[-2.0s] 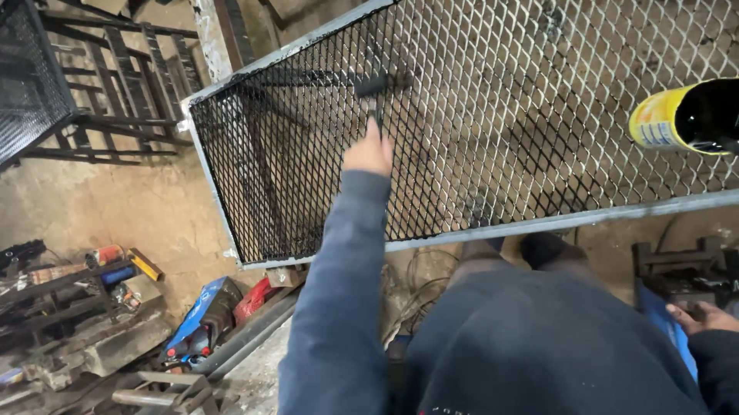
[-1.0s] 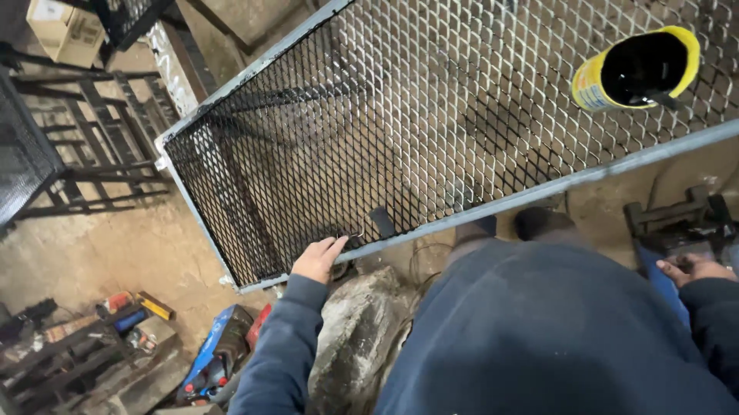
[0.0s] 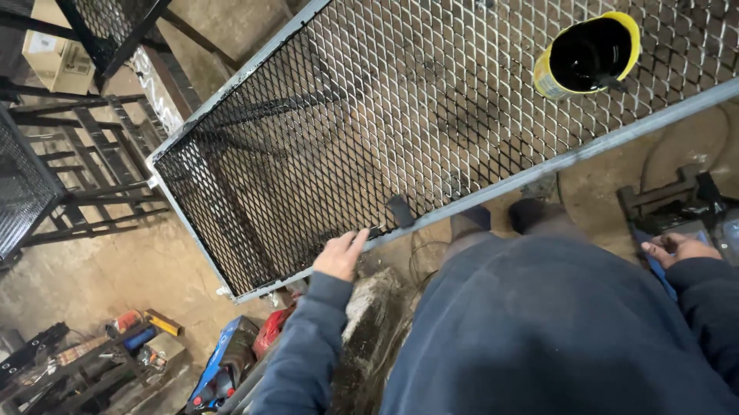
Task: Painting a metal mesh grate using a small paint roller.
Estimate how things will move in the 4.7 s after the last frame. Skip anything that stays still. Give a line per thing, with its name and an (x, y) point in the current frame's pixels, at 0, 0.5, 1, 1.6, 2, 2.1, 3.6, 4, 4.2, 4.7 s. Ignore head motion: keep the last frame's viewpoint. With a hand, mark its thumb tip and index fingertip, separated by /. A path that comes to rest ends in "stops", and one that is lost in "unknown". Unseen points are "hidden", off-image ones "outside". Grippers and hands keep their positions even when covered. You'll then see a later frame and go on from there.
small black paint roller: (396, 214) (412, 204) (389, 211) (401, 181) (407, 194) (387, 168) (381, 198) (350, 135) (369, 165) (362, 158)
left hand: (349, 256)/(364, 229) (366, 241)/(378, 217) (359, 267)/(367, 239) (418, 226)/(397, 205) (430, 235)/(410, 220) (410, 205)/(388, 191) (399, 245)/(382, 228) (372, 176)/(351, 160) (383, 207)/(366, 191) (375, 210)/(359, 189)
right hand: (642, 245)/(658, 239) (645, 248)/(661, 243) (646, 240)/(659, 238) (649, 230)/(663, 224) (657, 224)/(667, 219) (656, 231)/(667, 226) (649, 227)/(661, 220) (643, 233)/(655, 231) (643, 240)/(663, 239) (641, 236)/(663, 237)

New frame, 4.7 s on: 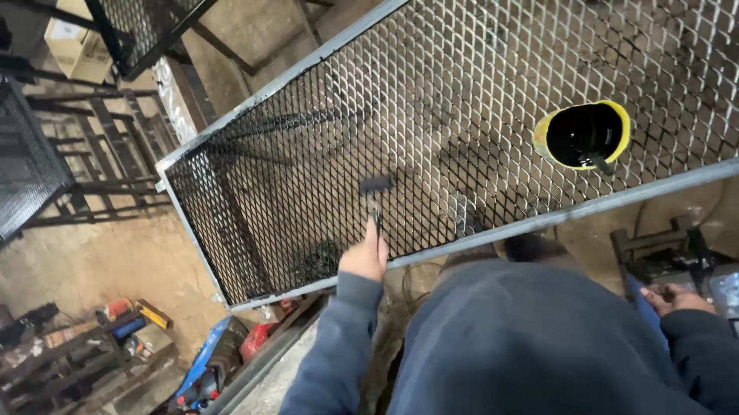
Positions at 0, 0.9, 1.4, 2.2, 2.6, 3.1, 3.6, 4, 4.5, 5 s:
small black paint roller: (375, 189) (378, 128) (381, 169) (369, 101) (351, 69) (348, 72) (346, 82) (350, 113) (373, 163) (370, 158)
left hand: (382, 241)/(368, 218) (404, 174)/(386, 163) (402, 207)/(383, 190) (388, 142)/(369, 125) (374, 111)/(356, 97) (370, 108)/(353, 99) (364, 114)/(353, 113) (367, 146)/(352, 136) (390, 205)/(374, 191) (376, 200)/(365, 180)
right hand: (641, 290)/(663, 293) (641, 288)/(656, 286) (663, 271)/(677, 268) (668, 267)/(678, 265) (664, 275)/(674, 271) (669, 279)/(678, 277) (666, 275)/(684, 272) (672, 277)/(686, 276) (668, 274)/(678, 273) (674, 273)/(683, 271)

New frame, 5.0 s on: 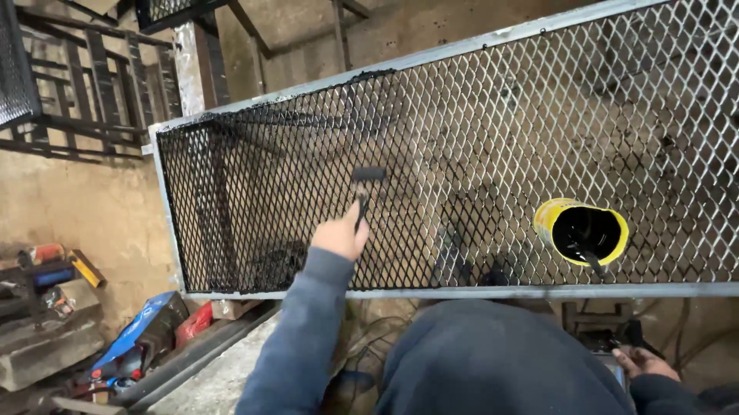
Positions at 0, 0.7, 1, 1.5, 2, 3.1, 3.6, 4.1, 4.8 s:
small black paint roller: (367, 180) (377, 221) (395, 161) (369, 203) (368, 203) (482, 167) (510, 179) (634, 172) outside
yellow paint container: (581, 232) (581, 232) (581, 232) (581, 232) (578, 212) (698, 197) outside outside outside
thin black paintbrush: (592, 262) (592, 262) (592, 262) (592, 262) (598, 247) outside outside outside outside
left hand: (363, 223)/(357, 200) (374, 273)/(364, 247) (398, 213)/(386, 190) (372, 253)/(361, 231) (372, 263)/(349, 241) (466, 237)/(467, 221) (483, 254)/(478, 231) (554, 232)/(566, 205) (693, 234)/(722, 208)
right hand: (613, 349)/(620, 348) (602, 346)/(610, 347) (614, 339)/(621, 338) (657, 277)/(664, 272) (521, 222)/(572, 170) (623, 207)/(675, 168) (658, 204)/(720, 155) outside outside

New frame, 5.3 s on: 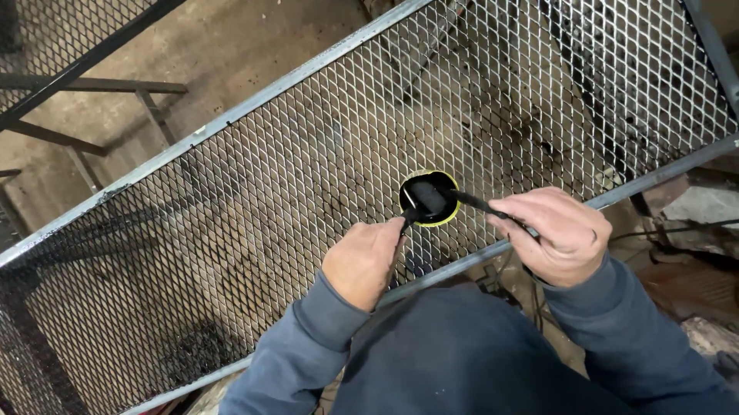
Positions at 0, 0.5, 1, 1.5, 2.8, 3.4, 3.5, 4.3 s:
thin black paintbrush: (482, 206) (485, 213) (485, 214) (484, 222) stops
right hand: (496, 214)/(498, 198) (494, 224)/(500, 208) (497, 226)/(504, 209) (499, 234)/(505, 218) (500, 235)/(508, 219) (504, 228)/(511, 213) (503, 231)/(510, 215) (499, 231)/(508, 215)

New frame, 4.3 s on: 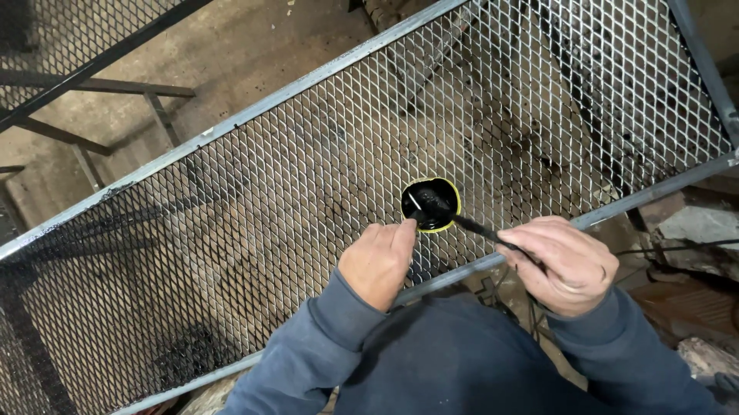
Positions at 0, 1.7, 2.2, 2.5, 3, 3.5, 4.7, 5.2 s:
small black paint roller: (424, 206) (186, 231) (188, 211) (165, 196) (163, 186) (170, 200) (152, 219) (193, 282)
thin black paintbrush: (484, 233) hidden (486, 213) stops
left hand: (404, 246)/(411, 223) (186, 275)/(172, 267) (212, 250)/(192, 240) (190, 237)/(170, 223) (182, 228)/(167, 217) (190, 243)/(173, 230) (170, 256)/(157, 246) (209, 330)/(191, 315)
right hand: (497, 242)/(506, 226) (490, 204)/(508, 187) unknown

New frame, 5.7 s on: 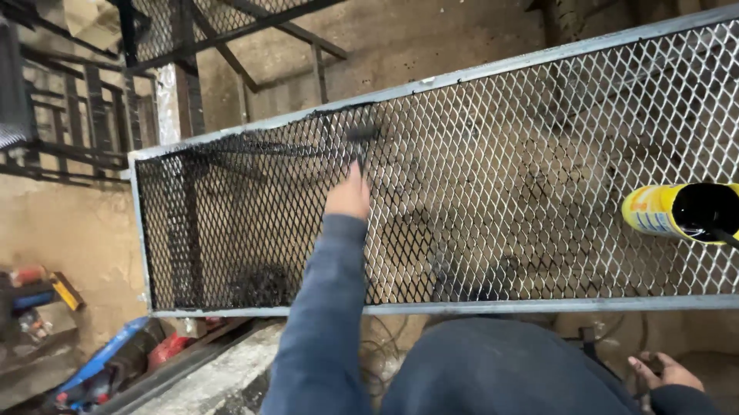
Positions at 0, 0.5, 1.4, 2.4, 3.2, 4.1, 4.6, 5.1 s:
small black paint roller: (361, 138) (369, 118) (374, 107) (384, 100) (396, 164) (406, 288) (396, 308) (392, 310)
left hand: (364, 180)/(354, 163) (371, 162)/(362, 145) (375, 152)/(366, 136) (390, 142)/(379, 130) (400, 205)/(388, 187) (413, 341)/(401, 320) (401, 361)/(390, 339) (391, 363)/(382, 341)
right hand: (629, 360)/(647, 354) (630, 365)/(647, 362) (626, 371)/(649, 372) (616, 372)/(652, 368) (623, 355)/(640, 351) (623, 352)/(645, 343) (618, 333)/(629, 330) (614, 336)/(626, 330)

